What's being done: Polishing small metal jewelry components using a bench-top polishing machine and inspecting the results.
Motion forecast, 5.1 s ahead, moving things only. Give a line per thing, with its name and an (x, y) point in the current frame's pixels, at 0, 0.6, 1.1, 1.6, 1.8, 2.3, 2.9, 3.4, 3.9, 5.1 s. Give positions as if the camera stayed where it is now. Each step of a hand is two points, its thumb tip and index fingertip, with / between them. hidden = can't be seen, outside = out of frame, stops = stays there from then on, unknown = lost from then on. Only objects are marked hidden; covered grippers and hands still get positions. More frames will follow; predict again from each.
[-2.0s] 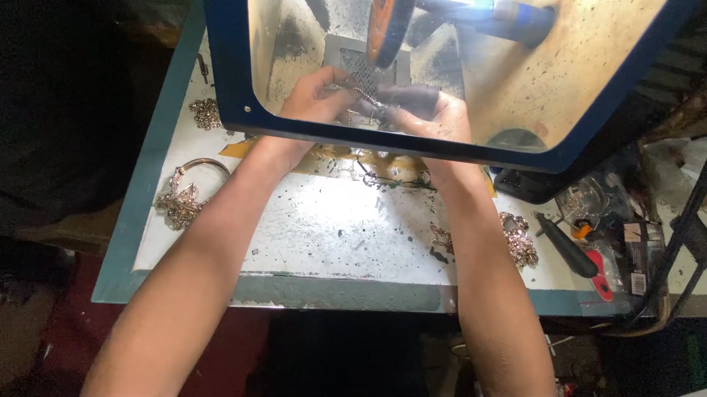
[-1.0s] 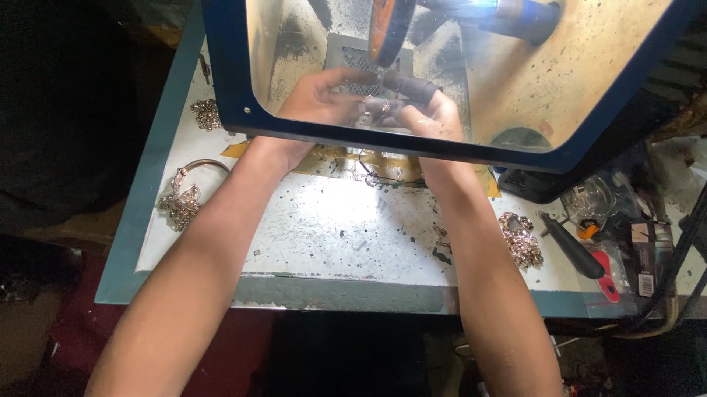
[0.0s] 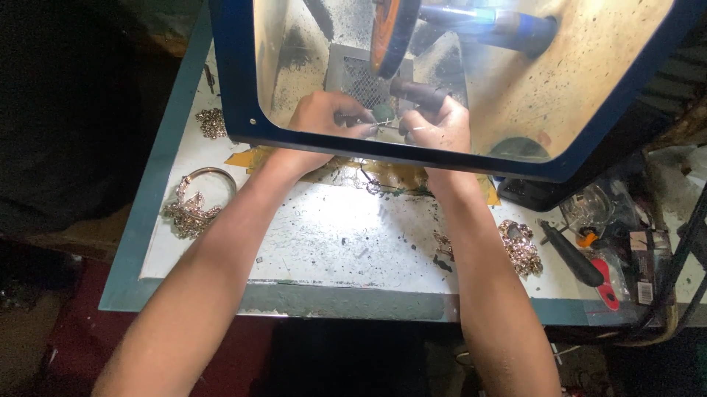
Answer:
small metal jewelry chain: (383, 124) (375, 115) (375, 97) (370, 89) (372, 88) (372, 88) (372, 87) (365, 88) (366, 88) (372, 93)
left hand: (372, 127)/(371, 115) (375, 120)/(377, 103) (367, 92)/(369, 77) (361, 79)/(366, 66) (364, 74)/(364, 65) (364, 79)/(364, 70) (373, 83)/(373, 70) (369, 77)/(366, 70) (368, 79)/(369, 69) (358, 82)/(363, 62)
right hand: (402, 114)/(400, 84) (380, 110)/(387, 99) (373, 107)/(380, 103) (369, 104)/(374, 95) (371, 107)/(373, 97) (365, 97)/(370, 95) (369, 83)/(374, 80) (363, 80)/(369, 79) (366, 79)/(369, 77) (387, 97)/(376, 95)

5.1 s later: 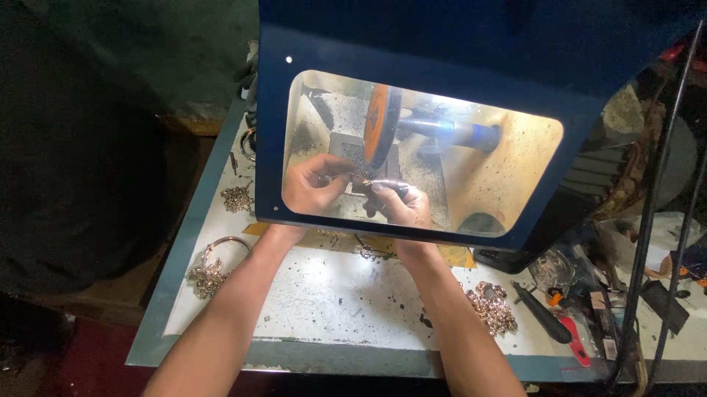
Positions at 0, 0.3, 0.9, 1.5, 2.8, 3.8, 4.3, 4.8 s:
left hand: (352, 174)/(356, 160) (366, 187)/(368, 172) (360, 181)/(362, 171) (358, 175)/(359, 167) (359, 179)/(359, 171) (358, 171)/(359, 159) (360, 183)/(368, 174) (361, 180)/(364, 173)
right hand: (375, 184)/(367, 181) (374, 182)/(367, 184) (370, 181)/(364, 186) (372, 181)/(372, 181) (359, 184)/(362, 183) (361, 172)/(360, 176) (363, 188)/(362, 185) (352, 189)/(353, 182)

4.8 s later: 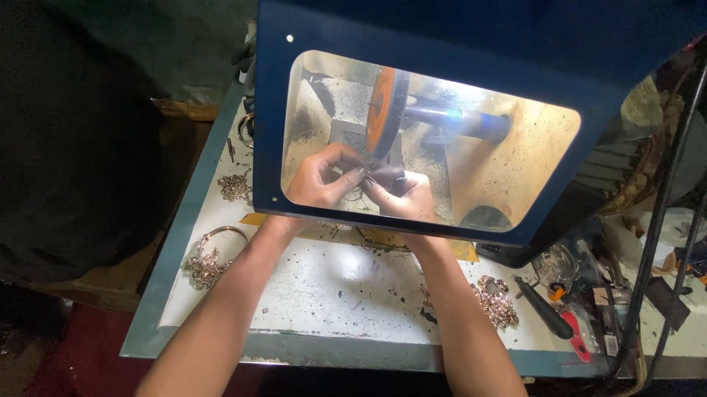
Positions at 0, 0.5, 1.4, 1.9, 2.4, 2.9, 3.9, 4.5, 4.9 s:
left hand: (364, 170)/(368, 161) (362, 167)/(364, 160) (367, 161)/(361, 147) (368, 160)/(362, 147) (365, 159)/(361, 147) (365, 180)/(366, 163) (356, 160)/(353, 146) (367, 174)/(368, 157) (368, 175)/(370, 156)
right hand: (355, 179)/(356, 171) (355, 172)/(353, 171) (365, 161)/(364, 164) (366, 162)/(364, 165) (362, 164)/(360, 168) (358, 173)/(360, 176) (363, 178)/(365, 174) (372, 166)/(375, 161) (372, 170)/(374, 162)

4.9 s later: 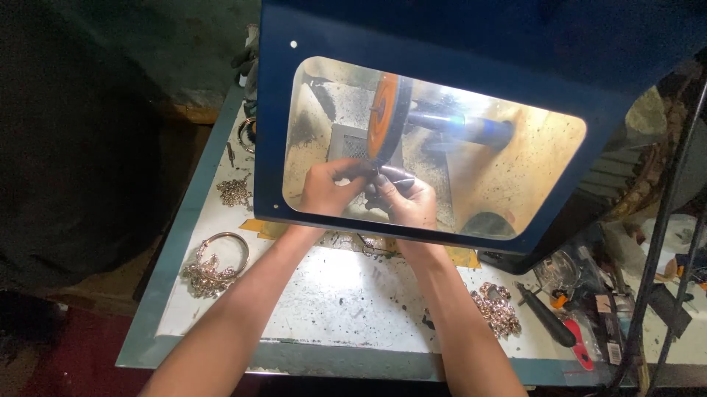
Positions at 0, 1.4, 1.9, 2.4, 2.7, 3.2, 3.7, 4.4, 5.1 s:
left hand: (370, 180)/(371, 161) (371, 181)/(375, 165) (354, 168)/(358, 154) (353, 175)/(360, 160) (369, 176)/(368, 163) stops

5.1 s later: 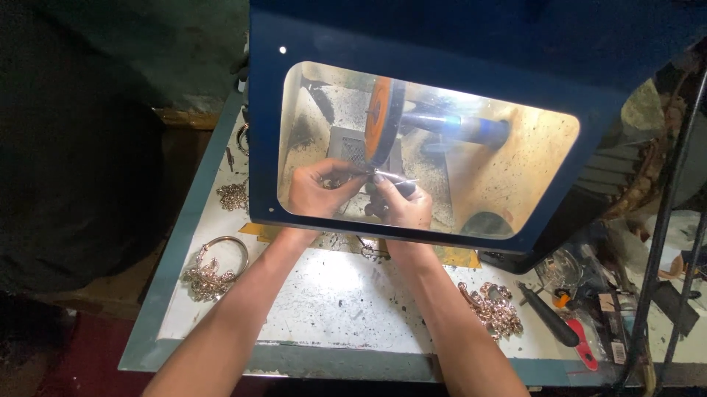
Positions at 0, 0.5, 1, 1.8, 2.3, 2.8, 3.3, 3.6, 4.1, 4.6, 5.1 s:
left hand: (368, 177)/(365, 163) (365, 176)/(361, 163) (368, 181)/(367, 176) (359, 183)/(361, 185) (359, 185)/(362, 185) (361, 173)/(357, 161) (365, 174)/(357, 158) (369, 182)/(359, 162) (352, 169)/(354, 153) (357, 175)/(361, 160) (367, 181)/(367, 161)
right hand: (372, 174)/(373, 177) (366, 179)/(372, 182) (368, 185)/(373, 184) (363, 189)/(368, 188) (366, 185)/(372, 183) (364, 177)/(373, 179) (366, 170)/(373, 172) (368, 170)/(374, 171) (365, 174)/(372, 175) (373, 178)/(373, 172) (374, 173)/(372, 170)

